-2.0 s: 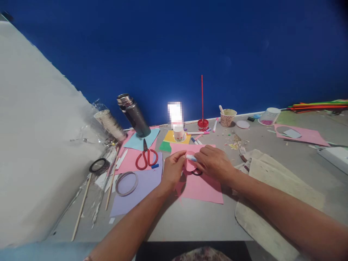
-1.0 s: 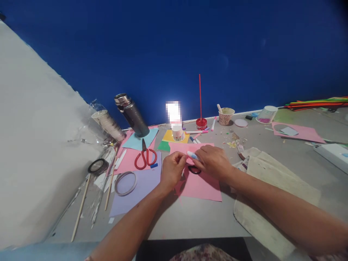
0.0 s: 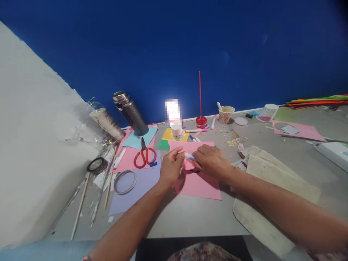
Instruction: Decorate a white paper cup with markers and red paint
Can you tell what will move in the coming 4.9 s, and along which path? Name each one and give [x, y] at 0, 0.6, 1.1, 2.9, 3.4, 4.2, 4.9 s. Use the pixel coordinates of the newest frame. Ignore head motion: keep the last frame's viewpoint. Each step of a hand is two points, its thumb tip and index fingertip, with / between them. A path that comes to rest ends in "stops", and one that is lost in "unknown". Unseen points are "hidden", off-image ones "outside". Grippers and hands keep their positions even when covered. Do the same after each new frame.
white patterned paper cup: [177, 131] [177, 131] [177, 131] [175, 127] [177, 150] [180, 157] [177, 158]
white and blue glue tube: [190, 157] [191, 158] [192, 157] [223, 120] [190, 124] [188, 134] [197, 146]
pink paper circle: [188, 163] [187, 165] [188, 163] [180, 168] stops
left hand: [184, 153]/[184, 147] [185, 155]/[182, 143] [185, 154]/[181, 142] [181, 130]/[175, 126] [180, 151]/[182, 140] [185, 166]/[186, 150] [181, 158]/[184, 147]
right hand: [191, 160]/[198, 161] [191, 159]/[198, 161] [190, 158]/[199, 161] [227, 110]/[229, 121] [187, 117]/[188, 123] [181, 128]/[191, 136] [185, 149]/[179, 143]

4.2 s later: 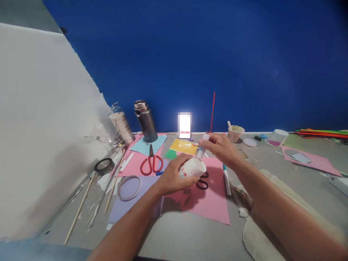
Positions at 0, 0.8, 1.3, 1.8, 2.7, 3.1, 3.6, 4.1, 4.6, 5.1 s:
white patterned paper cup: [192, 169] [190, 169] [207, 148] [207, 142] [195, 151] [195, 149] [191, 147] [192, 151] [200, 157] [200, 158]
white and blue glue tube: [202, 147] [210, 161] [231, 151] [231, 150] [215, 139] [217, 139] [217, 139] [213, 142] [215, 139] [216, 139]
left hand: [196, 179]/[197, 163] [194, 170]/[196, 159] [136, 146]/[180, 139] [167, 153]/[168, 164] [189, 159]/[189, 164] [188, 159]/[190, 166] [188, 155]/[187, 157] [190, 157]/[187, 161] [196, 162]/[193, 168] [196, 162]/[193, 167]
right hand: [196, 141]/[204, 149] [198, 162]/[192, 154] [218, 143]/[213, 142] [216, 141]/[217, 141] [211, 138]/[210, 137] [213, 139]/[213, 138] [212, 139]/[213, 138] [208, 142]/[209, 141] [210, 137]/[210, 137] [211, 136]/[212, 138]

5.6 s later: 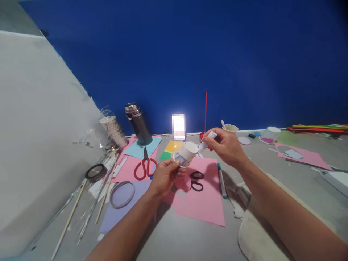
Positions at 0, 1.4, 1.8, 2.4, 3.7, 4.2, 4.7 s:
white patterned paper cup: [185, 154] [193, 162] [189, 156] [193, 161] [178, 152] [184, 155] [198, 144]
white and blue glue tube: [207, 141] [204, 143] [209, 140] [211, 137] [197, 148] hidden hidden
left hand: [183, 161]/[180, 164] [187, 165]/[185, 170] [183, 162]/[181, 165] [187, 165]/[185, 168] [177, 159]/[181, 160] [182, 162]/[186, 163] [175, 170]/[176, 173]
right hand: [202, 138]/[204, 140] [200, 142]/[200, 141] [204, 136]/[206, 140] [205, 135]/[207, 135] [198, 145]/[194, 145] [192, 158]/[191, 162] [204, 142]/[203, 146]

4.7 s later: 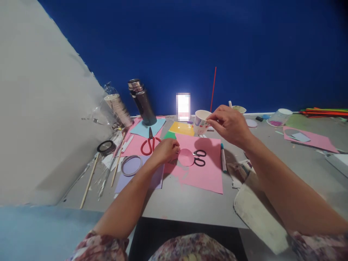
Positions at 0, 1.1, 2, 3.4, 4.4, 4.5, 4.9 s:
white patterned paper cup: [202, 122] [187, 134] [186, 136] [185, 137] [177, 134] stops
pink paper circle: [186, 157] [180, 146] [184, 146] [183, 146] [167, 135] [168, 134] [170, 137]
left hand: [178, 147]/[179, 150] [179, 143]/[174, 144] [171, 129]/[186, 134] [170, 127]/[185, 132] [160, 126]/[168, 127] [161, 126]/[168, 126] [162, 127]/[172, 123]
right hand: [208, 120]/[207, 124] [196, 131]/[194, 136] [192, 136]/[192, 138] [193, 139]/[194, 142] [190, 142]/[187, 147] [190, 142]/[187, 146] [187, 142]/[185, 145]

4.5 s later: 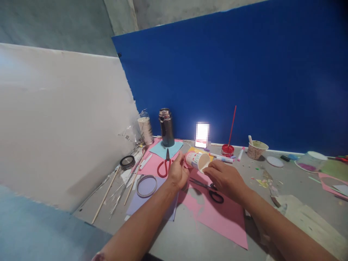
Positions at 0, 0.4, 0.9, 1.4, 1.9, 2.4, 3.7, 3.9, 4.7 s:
white patterned paper cup: [198, 161] [199, 160] [200, 162] [201, 163] [200, 162] [200, 158] [205, 167] [206, 165] [202, 162]
pink paper circle: [188, 159] [190, 163] [191, 163] [191, 163] [191, 162] [188, 160] [195, 170] [196, 168] [194, 166]
left hand: [183, 150]/[190, 151] [184, 151]/[193, 149] [183, 149]/[199, 151] [184, 149]/[200, 152] [188, 152]/[198, 152] [180, 150]/[194, 150] [189, 171]/[187, 173] [192, 168]/[187, 169] [195, 158]/[196, 159]
right hand: [210, 172]/[206, 176] [207, 171]/[204, 174] [208, 171]/[204, 174] [206, 174]/[203, 174] [206, 173]/[205, 176] [209, 165]/[207, 171] [215, 165]/[217, 173] [216, 162]/[217, 171] [212, 163]/[212, 170]

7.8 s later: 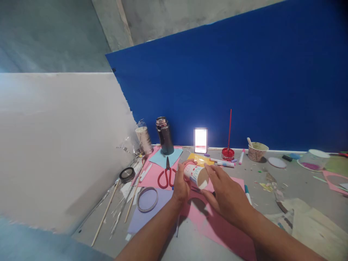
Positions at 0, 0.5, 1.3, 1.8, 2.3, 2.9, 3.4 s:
white patterned paper cup: [196, 175] [197, 174] [199, 174] [206, 168] stops
pink paper circle: [187, 170] [190, 170] [192, 168] [197, 165] [195, 165] stops
left hand: [180, 161]/[192, 162] [181, 158]/[196, 158] [187, 158]/[199, 163] [196, 167]/[199, 161] [201, 170]/[201, 162] [198, 167]/[200, 164] [191, 161]/[198, 161]
right hand: [205, 186]/[204, 167] [209, 181]/[202, 168] [206, 180]/[203, 167] [212, 176]/[209, 159] [214, 176]/[206, 161] [212, 177]/[207, 161] [212, 178]/[206, 162]

